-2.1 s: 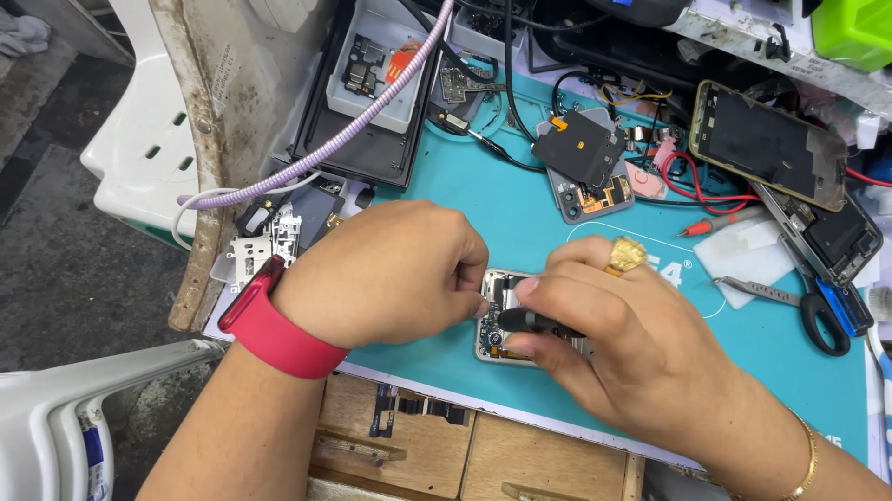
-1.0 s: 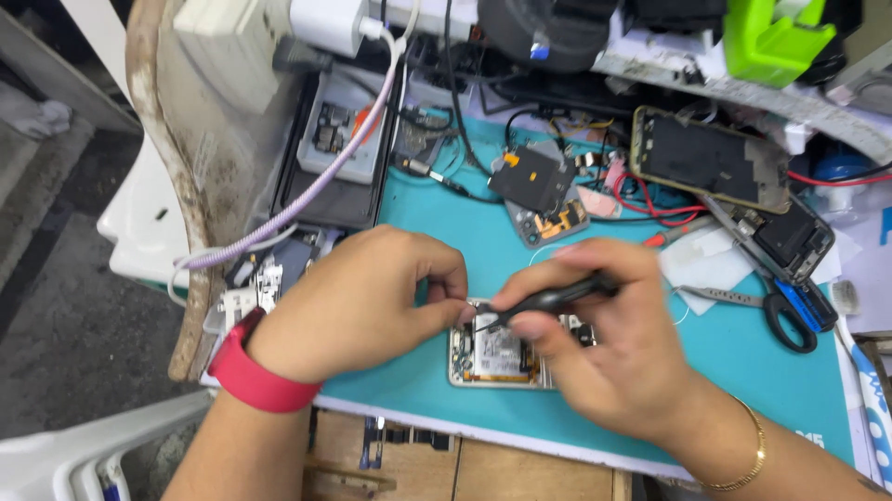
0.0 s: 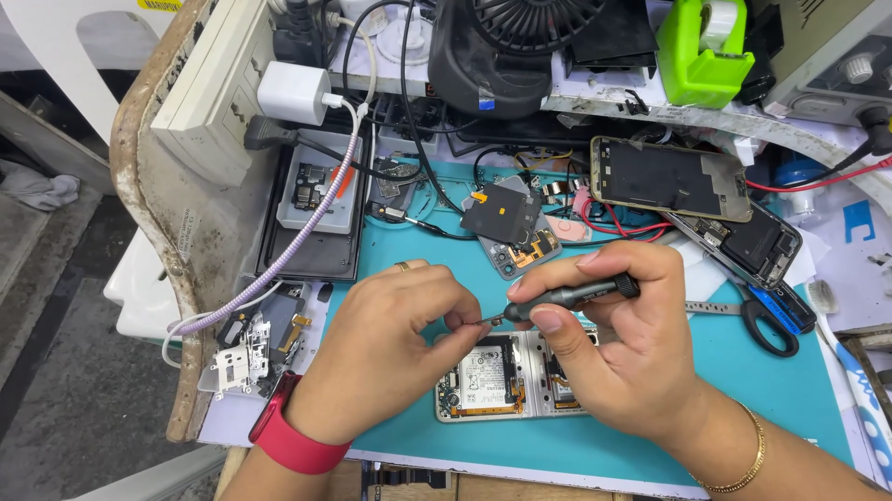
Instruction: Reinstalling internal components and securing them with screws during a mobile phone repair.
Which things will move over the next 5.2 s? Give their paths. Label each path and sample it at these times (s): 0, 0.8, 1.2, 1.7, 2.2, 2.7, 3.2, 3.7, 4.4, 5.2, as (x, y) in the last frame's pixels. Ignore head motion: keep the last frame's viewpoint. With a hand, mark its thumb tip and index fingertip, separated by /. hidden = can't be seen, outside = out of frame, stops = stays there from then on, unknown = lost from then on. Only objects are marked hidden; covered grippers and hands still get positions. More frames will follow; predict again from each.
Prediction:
dark grey precision screwdriver: (560, 298) (530, 348) (491, 386) (454, 409) (464, 406) (456, 410) (553, 305) (631, 221) (541, 226) (603, 208)
black charging coil plate with orange flex tab: (500, 213) (500, 213) (500, 213) (500, 213) (500, 213) (500, 213) (500, 213) (500, 213) (499, 215) (528, 236)
left hand: (480, 327)/(469, 331) (447, 382)/(457, 303) (442, 395)/(461, 315) (440, 394)/(462, 314) (447, 398)/(462, 315) (445, 394)/(462, 319) (447, 393)/(462, 321) (421, 273)/(433, 254) (428, 277)/(433, 259) (473, 305)/(486, 262)
right hand: (545, 314)/(589, 274) (518, 366)/(539, 313) (488, 405)/(483, 357) (469, 440)/(456, 389) (478, 439)/(467, 385) (473, 436)/(453, 398) (468, 419)/(441, 411) (586, 214)/(588, 220) (509, 249)/(528, 202) (581, 177)/(573, 188)

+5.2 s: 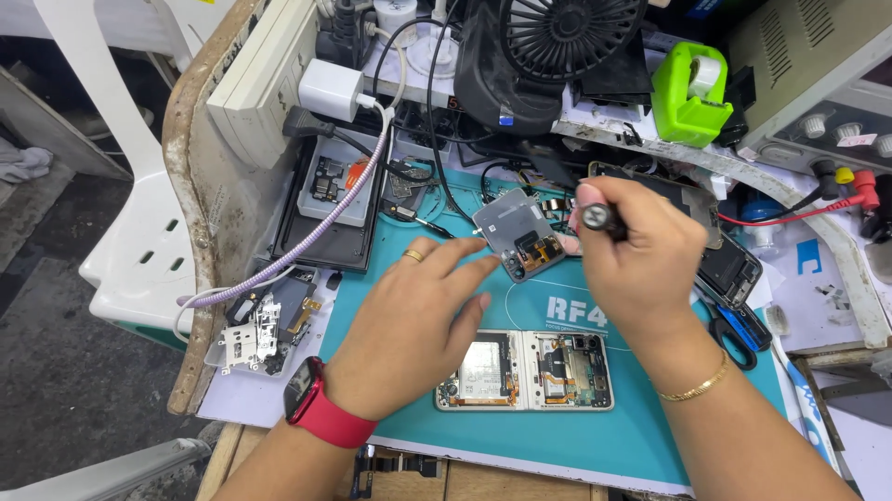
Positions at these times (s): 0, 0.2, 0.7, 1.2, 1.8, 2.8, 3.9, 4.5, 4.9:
dark grey precision screwdriver: (604, 221) (646, 233) (554, 274) (523, 300) (505, 323) (495, 446) (495, 437) (488, 388) (550, 290)
black charging coil plate with orange flex tab: (533, 242) (544, 248) (488, 277) (496, 352) (474, 366) (470, 362) (473, 363) (463, 370) (484, 363)
left hand: (481, 300)/(496, 261) (448, 241)/(479, 235) (471, 262)/(468, 261) (424, 285)/(424, 296) (433, 332)/(431, 333) (434, 344)/(431, 333) (429, 342)/(430, 336) (430, 333)/(431, 335) (451, 356)/(432, 336)
right hand: (588, 192)/(578, 202) (588, 225)/(568, 223) (517, 305)/(526, 284) (495, 312)/(497, 333) (480, 328)/(500, 355) (497, 435)/(469, 434) (511, 431)/(478, 427) (508, 378)/(495, 386) (537, 288)/(520, 291)

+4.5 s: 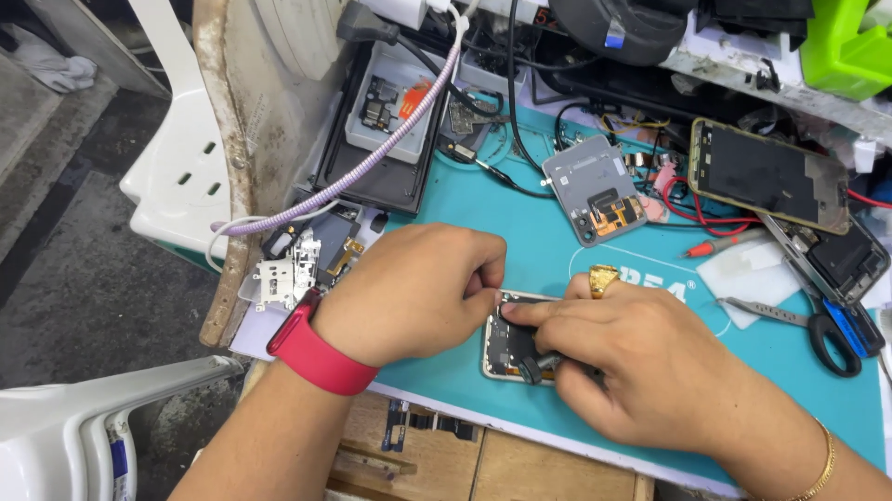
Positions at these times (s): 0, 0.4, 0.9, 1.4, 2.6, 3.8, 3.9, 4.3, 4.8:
dark grey precision screwdriver: (546, 365) (645, 264) (621, 276) (592, 285) (630, 196) (424, 155) (423, 157) (661, 183) (670, 249)
black charging coil plate with orange flex tab: (519, 341) (546, 339) stops
left hand: (482, 294)/(483, 297) (504, 322)/(484, 298) (562, 337)/(523, 293) (567, 344)/(530, 290) (572, 307)/(532, 284) (549, 303)/(521, 292) (549, 301)/(525, 286) (510, 264)/(500, 268) (578, 295)/(573, 272)
right hand: (572, 357)/(554, 363) (632, 259)/(603, 260) (595, 328)/(616, 298) (581, 352)/(577, 295) (603, 203)/(630, 170) (444, 158)/(437, 155) (445, 160)/(438, 157) (695, 168)/(706, 134) (714, 245)/(710, 214)

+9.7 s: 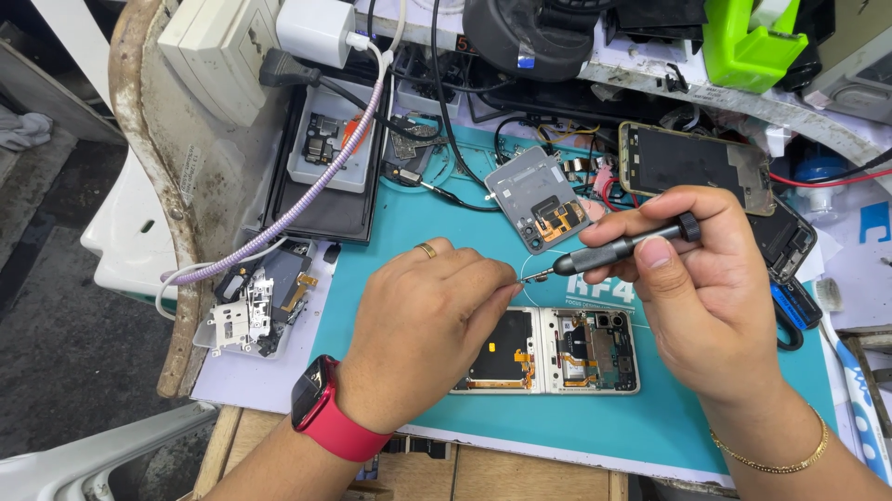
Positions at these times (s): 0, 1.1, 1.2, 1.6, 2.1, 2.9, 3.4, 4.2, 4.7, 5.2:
dark grey precision screwdriver: (609, 250) (523, 340) (522, 340) (504, 348) (479, 356) (481, 359) (478, 363) (574, 270) (556, 276) (510, 296)
left hand: (515, 284)/(503, 291) (451, 355)/(432, 362) (448, 353)/(430, 361) (446, 352)/(434, 358) (439, 274)/(431, 273) (456, 271)/(445, 268) (459, 279)/(446, 274) (481, 292)/(470, 288) (435, 283)/(441, 269) (439, 301)/(437, 311)
right hand: (651, 247)/(651, 219) (548, 340)/(530, 297) (546, 342)/(528, 299) (529, 356)/(505, 310) (475, 376)/(470, 336) (473, 384)/(476, 345) (486, 379)/(478, 352) (579, 284)/(626, 259) (555, 291)/(588, 241) (513, 310)/(519, 264)

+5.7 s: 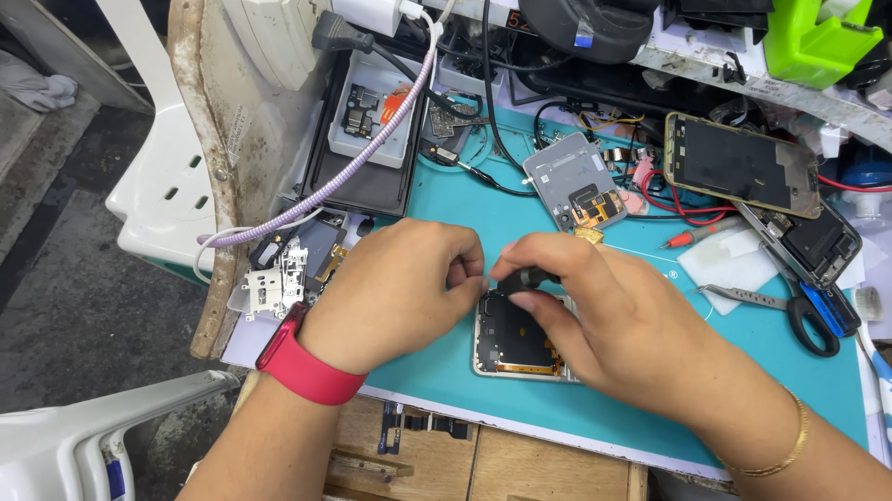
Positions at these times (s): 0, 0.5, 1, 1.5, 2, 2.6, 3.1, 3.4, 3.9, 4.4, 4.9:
dark grey precision screwdriver: (521, 280) (520, 278) (518, 279) (551, 266) (616, 236) (626, 229) (632, 228) (628, 230) stops
left hand: (472, 283)/(469, 293) (475, 284)/(468, 293) (474, 283)/(467, 292) (463, 271)/(478, 281) (528, 277)/(518, 273) (519, 266)/(515, 271) (517, 265)/(508, 270) (517, 266)/(506, 269) (521, 267)/(510, 268) (523, 266)/(507, 270) (521, 265)/(505, 273)
right hand: (523, 303)/(514, 259) (527, 298)/(511, 262) (523, 301)/(510, 263) (532, 288)/(554, 239) (597, 251)/(649, 202) (606, 243)/(664, 195) (615, 243)/(674, 193) (609, 243)/(668, 193) stops

